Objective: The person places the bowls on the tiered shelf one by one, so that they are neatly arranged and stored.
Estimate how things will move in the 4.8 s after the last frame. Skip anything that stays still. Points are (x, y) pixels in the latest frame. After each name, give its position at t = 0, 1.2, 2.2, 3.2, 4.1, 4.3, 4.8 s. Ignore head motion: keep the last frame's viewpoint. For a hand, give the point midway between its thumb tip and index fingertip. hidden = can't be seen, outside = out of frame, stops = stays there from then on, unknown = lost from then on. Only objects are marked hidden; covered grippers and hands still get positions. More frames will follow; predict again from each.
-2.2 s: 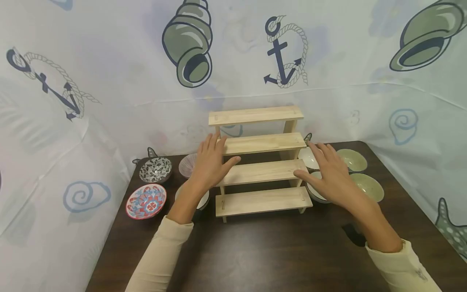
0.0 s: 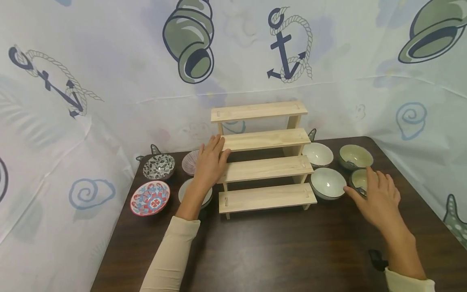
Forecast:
olive green bowl with dark rim: (364, 183) (364, 183) (368, 182) (371, 172) (361, 166) (357, 165) (348, 164)
right hand: (350, 175) (363, 176) (363, 177) (363, 169) (351, 162) (347, 161) (339, 159)

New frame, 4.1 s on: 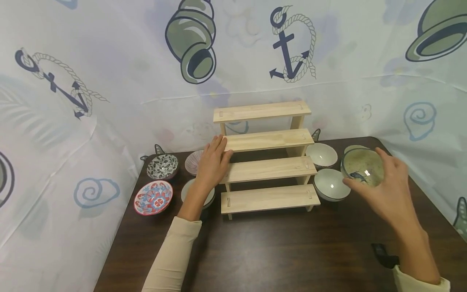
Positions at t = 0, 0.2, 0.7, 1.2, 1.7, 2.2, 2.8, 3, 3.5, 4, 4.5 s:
olive green bowl with dark rim: (363, 168) (359, 167) (351, 165) (344, 166) (333, 168) (320, 164) (305, 158) (300, 157) (290, 154) (287, 151) (279, 148)
right hand: (355, 163) (351, 162) (342, 160) (335, 161) (324, 162) (311, 158) (295, 155) (290, 155) (281, 151) (277, 147) (270, 144)

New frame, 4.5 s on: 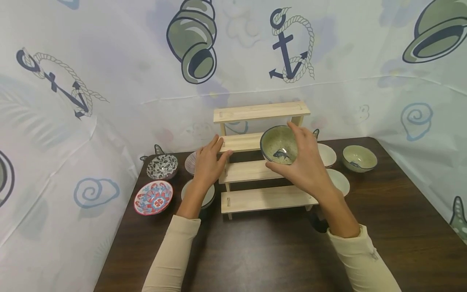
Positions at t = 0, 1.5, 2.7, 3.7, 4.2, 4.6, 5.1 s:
olive green bowl with dark rim: (279, 146) (260, 128) (248, 114) (246, 96) (242, 97) (238, 97) (238, 99)
right hand: (271, 142) (252, 125) (240, 110) (238, 90) (234, 90) (230, 91) (229, 92)

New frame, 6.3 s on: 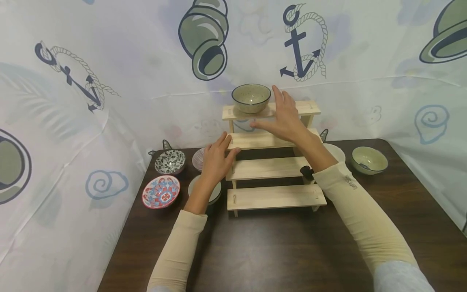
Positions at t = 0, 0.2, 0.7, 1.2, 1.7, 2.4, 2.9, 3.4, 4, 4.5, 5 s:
right hand: (256, 104) (259, 107) (266, 114) (273, 117) (277, 120) (282, 125) (290, 128) (298, 129) (311, 132) (321, 132) (335, 134)

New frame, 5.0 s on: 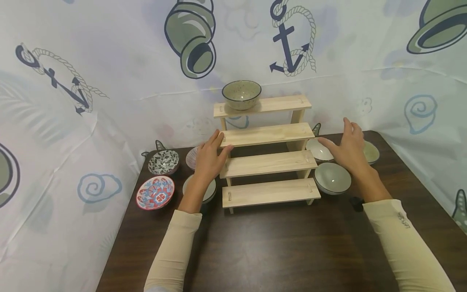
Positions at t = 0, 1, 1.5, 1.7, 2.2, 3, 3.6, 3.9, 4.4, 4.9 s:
olive green bowl with dark rim: (367, 152) (367, 152) (367, 152) (367, 152) (367, 152) (356, 149) (361, 148) (364, 146) (365, 144) (362, 140)
right hand: (326, 128) (337, 135) (342, 136) (344, 137) (348, 140) (350, 146) (356, 144) (359, 141) (358, 140) (357, 135)

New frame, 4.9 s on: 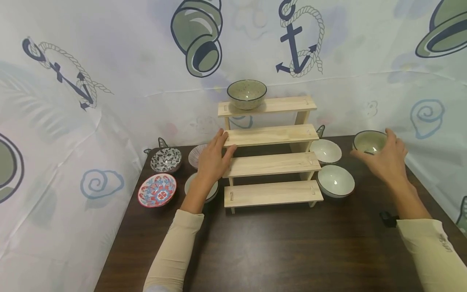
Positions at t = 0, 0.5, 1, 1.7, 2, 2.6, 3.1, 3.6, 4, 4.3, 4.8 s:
olive green bowl with dark rim: (371, 144) (370, 139) (369, 135) (368, 134) (368, 134) (369, 135) (363, 137) (354, 131) (350, 121) (347, 114) (338, 106)
right hand: (363, 139) (363, 133) (363, 130) (361, 128) (362, 128) (361, 128) (355, 131) (347, 125) (343, 113) (340, 106) (332, 98)

